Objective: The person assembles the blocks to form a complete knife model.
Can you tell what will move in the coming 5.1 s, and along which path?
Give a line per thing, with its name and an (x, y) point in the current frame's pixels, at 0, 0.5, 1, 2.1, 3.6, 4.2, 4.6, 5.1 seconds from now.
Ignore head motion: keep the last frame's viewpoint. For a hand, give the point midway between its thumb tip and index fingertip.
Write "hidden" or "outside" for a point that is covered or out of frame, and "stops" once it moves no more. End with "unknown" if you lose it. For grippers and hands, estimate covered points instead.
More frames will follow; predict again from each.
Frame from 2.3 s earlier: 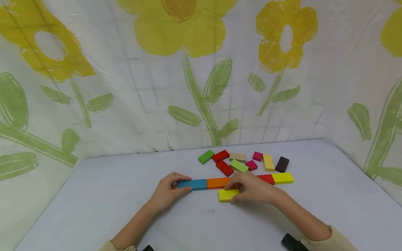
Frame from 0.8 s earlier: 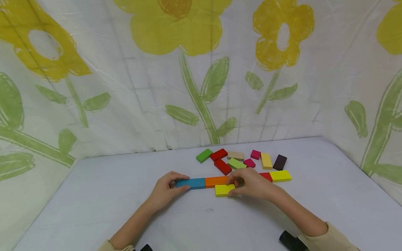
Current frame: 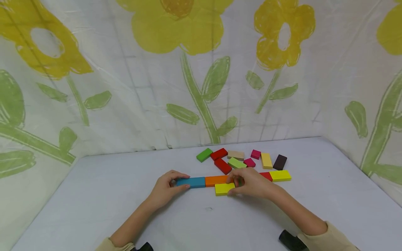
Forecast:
red rectangular block: (222, 166) (222, 166) (222, 166) (222, 166) (226, 168) (230, 183) (229, 190) (228, 197)
right hand: (226, 189) (225, 188) (226, 185) (219, 165) (222, 168) (226, 183) (224, 190) (222, 197)

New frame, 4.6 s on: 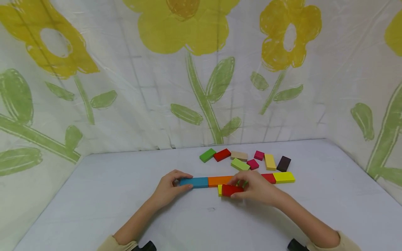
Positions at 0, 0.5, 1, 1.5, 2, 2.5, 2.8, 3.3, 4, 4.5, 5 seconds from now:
red rectangular block: (232, 191) (231, 198) stops
right hand: (227, 191) (225, 197) (224, 201) (223, 201) (223, 200) (224, 199) (224, 199) (225, 198) (222, 181) (213, 165) (207, 155)

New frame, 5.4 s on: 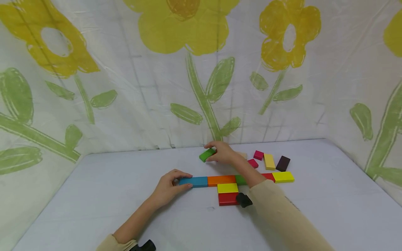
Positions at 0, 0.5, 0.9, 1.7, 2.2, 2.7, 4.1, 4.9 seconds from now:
green rectangular block: (207, 155) (206, 155) (206, 155) (206, 153) (209, 156) (213, 168) (230, 205) (232, 209)
right hand: (203, 154) (201, 156) (201, 156) (200, 154) (203, 157) (207, 170) (221, 206) (223, 211)

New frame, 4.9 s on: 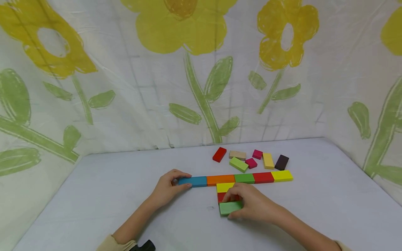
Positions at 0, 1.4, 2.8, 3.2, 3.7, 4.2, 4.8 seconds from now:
left hand: (188, 182) (188, 181) (206, 174) (217, 184) (220, 194) stops
right hand: (223, 210) (221, 210) (225, 205) (231, 199) (238, 189) (236, 172) (225, 152)

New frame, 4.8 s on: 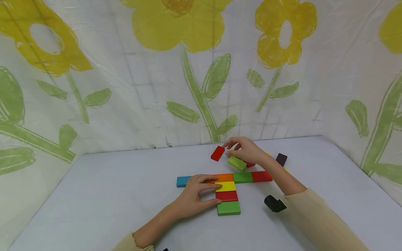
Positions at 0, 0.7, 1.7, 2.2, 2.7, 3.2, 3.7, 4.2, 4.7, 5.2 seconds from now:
red rectangular block: (217, 153) (218, 153) (216, 155) (215, 152) (223, 156) (237, 167) (243, 177) (245, 181) stops
right hand: (223, 151) (213, 150) (213, 156) (213, 154) (220, 157) (234, 170) (240, 179) (241, 182) (241, 184) (240, 186)

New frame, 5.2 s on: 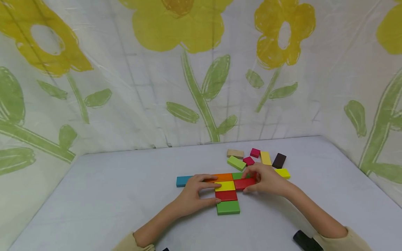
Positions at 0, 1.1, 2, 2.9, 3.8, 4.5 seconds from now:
right hand: (240, 185) (241, 186) (241, 186) (242, 185) (243, 174) (234, 163)

